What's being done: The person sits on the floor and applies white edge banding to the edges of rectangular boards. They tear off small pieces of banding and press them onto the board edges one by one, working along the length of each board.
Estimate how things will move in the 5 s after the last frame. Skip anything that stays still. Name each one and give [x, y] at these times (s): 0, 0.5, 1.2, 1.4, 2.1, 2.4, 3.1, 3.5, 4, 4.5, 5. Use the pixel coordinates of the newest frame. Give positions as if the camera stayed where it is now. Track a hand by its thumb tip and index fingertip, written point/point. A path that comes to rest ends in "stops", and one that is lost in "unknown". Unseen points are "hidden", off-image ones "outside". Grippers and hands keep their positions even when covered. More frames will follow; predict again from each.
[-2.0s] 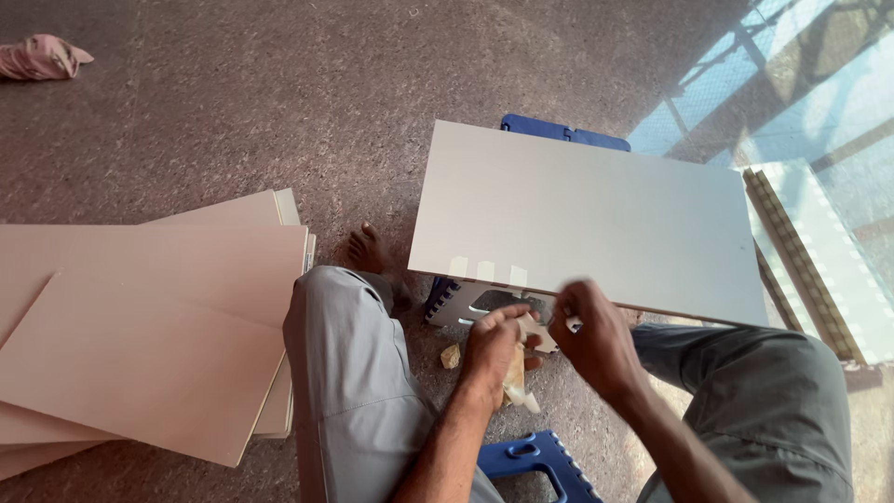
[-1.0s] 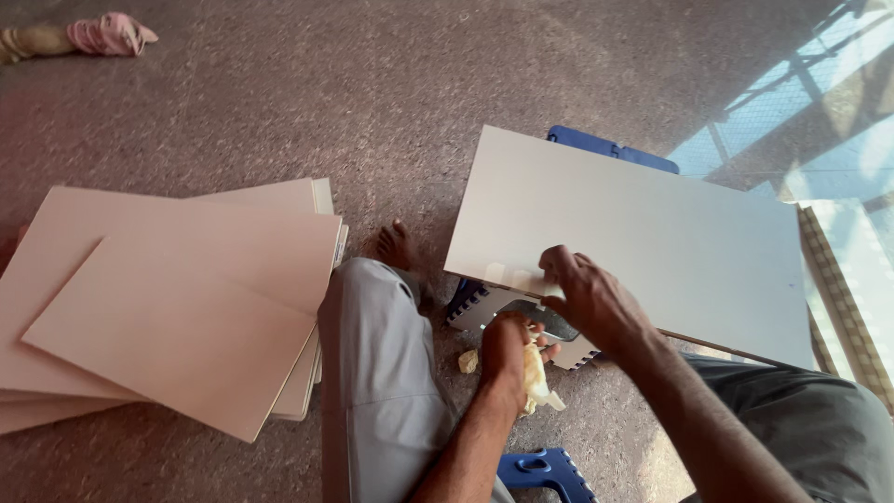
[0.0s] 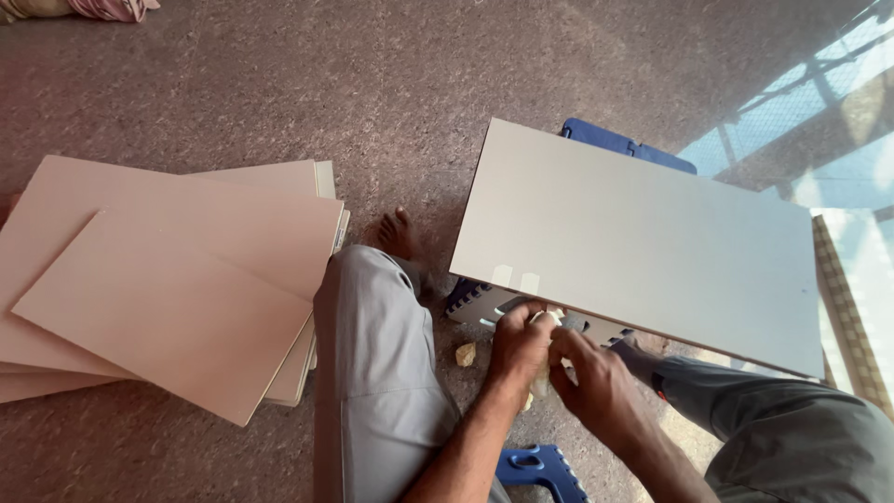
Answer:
large wad of masking tape: [543, 356] [543, 389] [528, 359] [523, 378] [533, 373] [519, 375] [516, 386] [493, 383] [508, 386] [515, 387] [515, 382]
left hand: [547, 323]/[544, 323] [529, 337]/[536, 333] [506, 315]/[519, 313] [509, 331]/[516, 310] [529, 335]/[534, 326] [525, 329]/[528, 319] [513, 336]/[521, 324] [491, 343]/[502, 324] [505, 349]/[509, 324] stops
right hand: [556, 368]/[554, 355] [531, 317]/[544, 271] [542, 303]/[550, 280] [541, 298]/[545, 269] [548, 375]/[537, 351] [529, 337]/[515, 330] [527, 305]/[523, 250] [504, 320]/[536, 256] [514, 318]/[542, 257] [514, 314]/[532, 260] [516, 309]/[535, 268]

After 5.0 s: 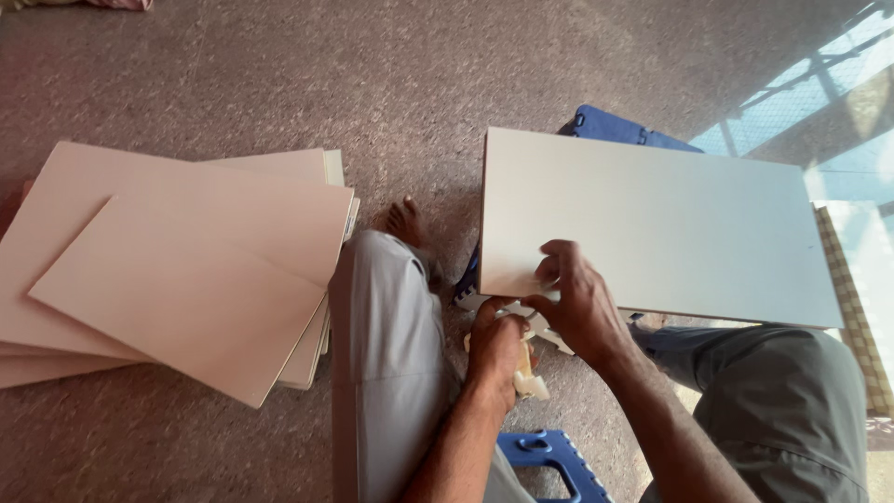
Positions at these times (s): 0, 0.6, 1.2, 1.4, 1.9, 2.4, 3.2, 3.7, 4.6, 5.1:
large wad of masking tape: [525, 366] [526, 366] [521, 363] [506, 356] [509, 344] [519, 359] [587, 326] [615, 360] [527, 343] [562, 357]
left hand: [521, 332]/[517, 307] [522, 328]/[510, 303] [517, 319]/[524, 302] [507, 312]/[518, 316] [512, 324]/[519, 308] [513, 329]/[516, 327] [581, 326]/[596, 301] [589, 350]/[632, 347] [505, 303]/[582, 287] [606, 345]/[619, 346]
right hand: [526, 294]/[546, 254] [528, 291]/[529, 262] [538, 290]/[518, 253] [539, 294]/[541, 282] [526, 370]/[511, 332] [526, 367]/[541, 328] [612, 338]/[598, 317] [589, 326]/[594, 349] [544, 353]/[542, 301] [695, 342]/[649, 353]

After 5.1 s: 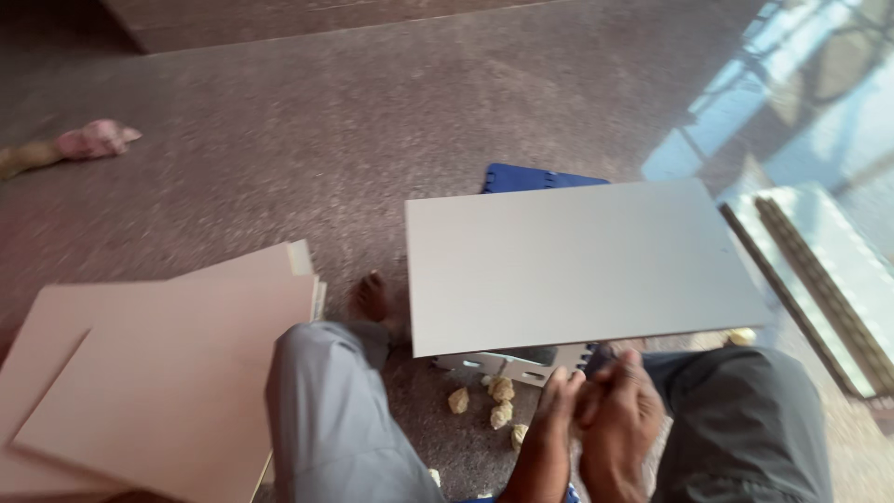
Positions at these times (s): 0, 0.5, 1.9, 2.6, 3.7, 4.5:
wide white laminated board: [576, 265] [548, 264] [424, 286] [51, 481] hidden hidden
large wad of masking tape: [526, 397] [562, 400] hidden hidden hidden hidden
left hand: [554, 378]/[577, 374] [424, 302]/[431, 308] [362, 436]/[369, 385] [110, 459]/[123, 437] [476, 260]/[475, 261] [723, 354]/[730, 360]
right hand: [636, 357]/[599, 377] [556, 346]/[551, 331] [508, 294]/[504, 302] [395, 323]/[395, 325] [671, 387]/[649, 364] outside/[890, 384]

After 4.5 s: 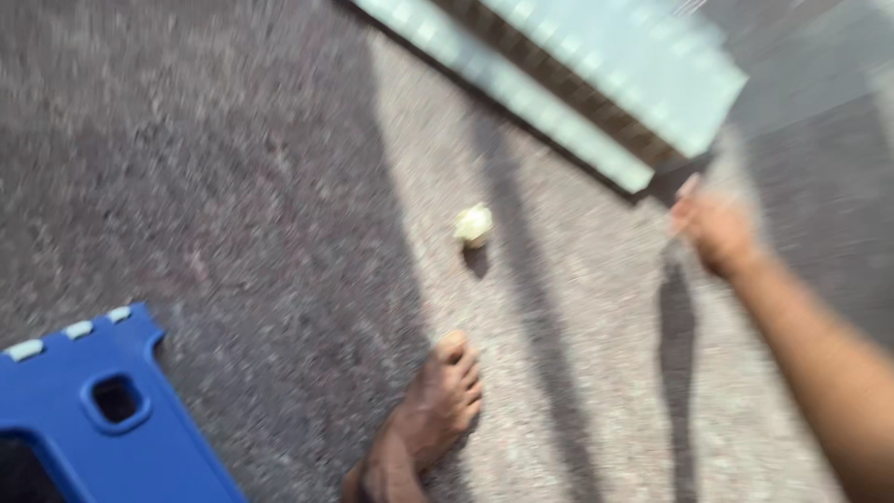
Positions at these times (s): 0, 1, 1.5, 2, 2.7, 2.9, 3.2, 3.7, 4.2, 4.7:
narrow board with taped edges: [622, 59] outside outside hidden hidden hidden hidden hidden hidden hidden
left hand: [468, 324]/[481, 333] [412, 395]/[444, 381] outside outside outside outside outside outside outside outside
right hand: [689, 163]/[674, 177] [622, 113]/[640, 128] outside unknown

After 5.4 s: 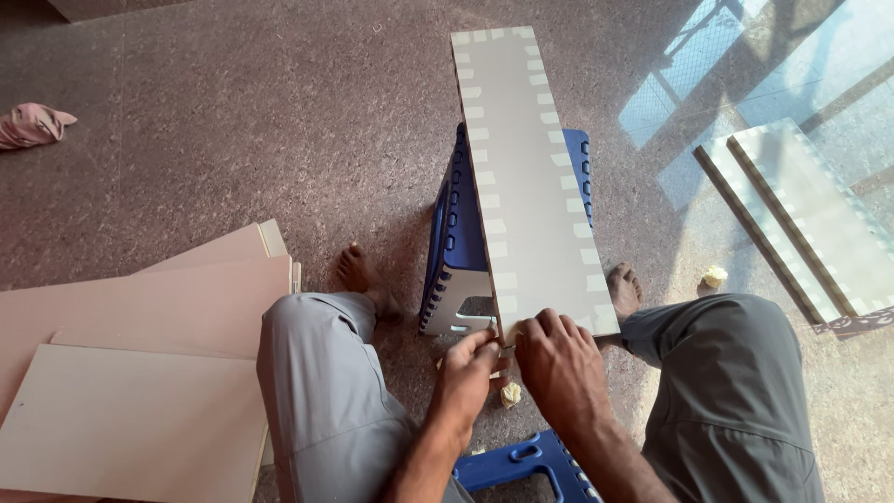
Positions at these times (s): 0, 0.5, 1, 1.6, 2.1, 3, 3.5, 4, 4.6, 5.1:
small wad of masking tape: hidden hidden hidden [529, 361] [514, 353] [500, 380] [525, 353] [528, 364] [541, 400] [574, 386]
left hand: [494, 347]/[501, 336] [521, 356]/[494, 318] [497, 345]/[505, 330] [537, 373]/[544, 377] [520, 362]/[506, 353] [486, 371]/[478, 348] [530, 340]/[540, 356] [534, 364]/[541, 365] [532, 377]/[531, 355] [572, 387]/[575, 376]
right hand: [528, 341]/[530, 326] [503, 324]/[505, 342] [529, 359]/[531, 319] [525, 334]/[526, 306] [529, 340]/[524, 318] [549, 337]/[551, 305] [549, 338]/[549, 310] [547, 383]/[550, 372] [556, 350]/[582, 296] [576, 343]/[591, 317]

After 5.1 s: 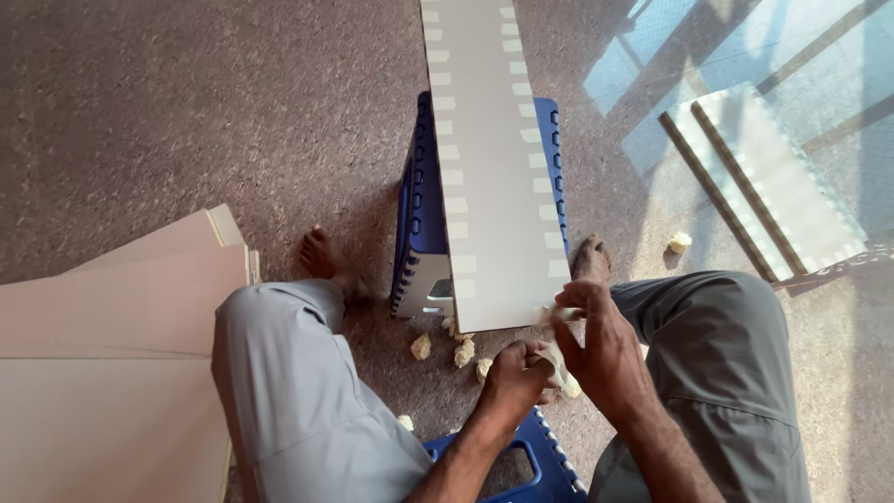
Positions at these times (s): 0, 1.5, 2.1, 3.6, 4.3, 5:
small wad of masking tape: [550, 363] [501, 369] [545, 366] [531, 367] [526, 363] [558, 384]
left hand: [549, 365]/[551, 353] [505, 366]/[506, 356] [544, 359]/[547, 335] [529, 365]/[523, 348] [521, 356]/[522, 350] [564, 379]/[559, 350]
right hand: [552, 322]/[565, 295] [567, 338]/[569, 317] [568, 340]/[565, 320] [539, 323]/[527, 336] [563, 349]/[575, 331] [549, 344]/[566, 334]

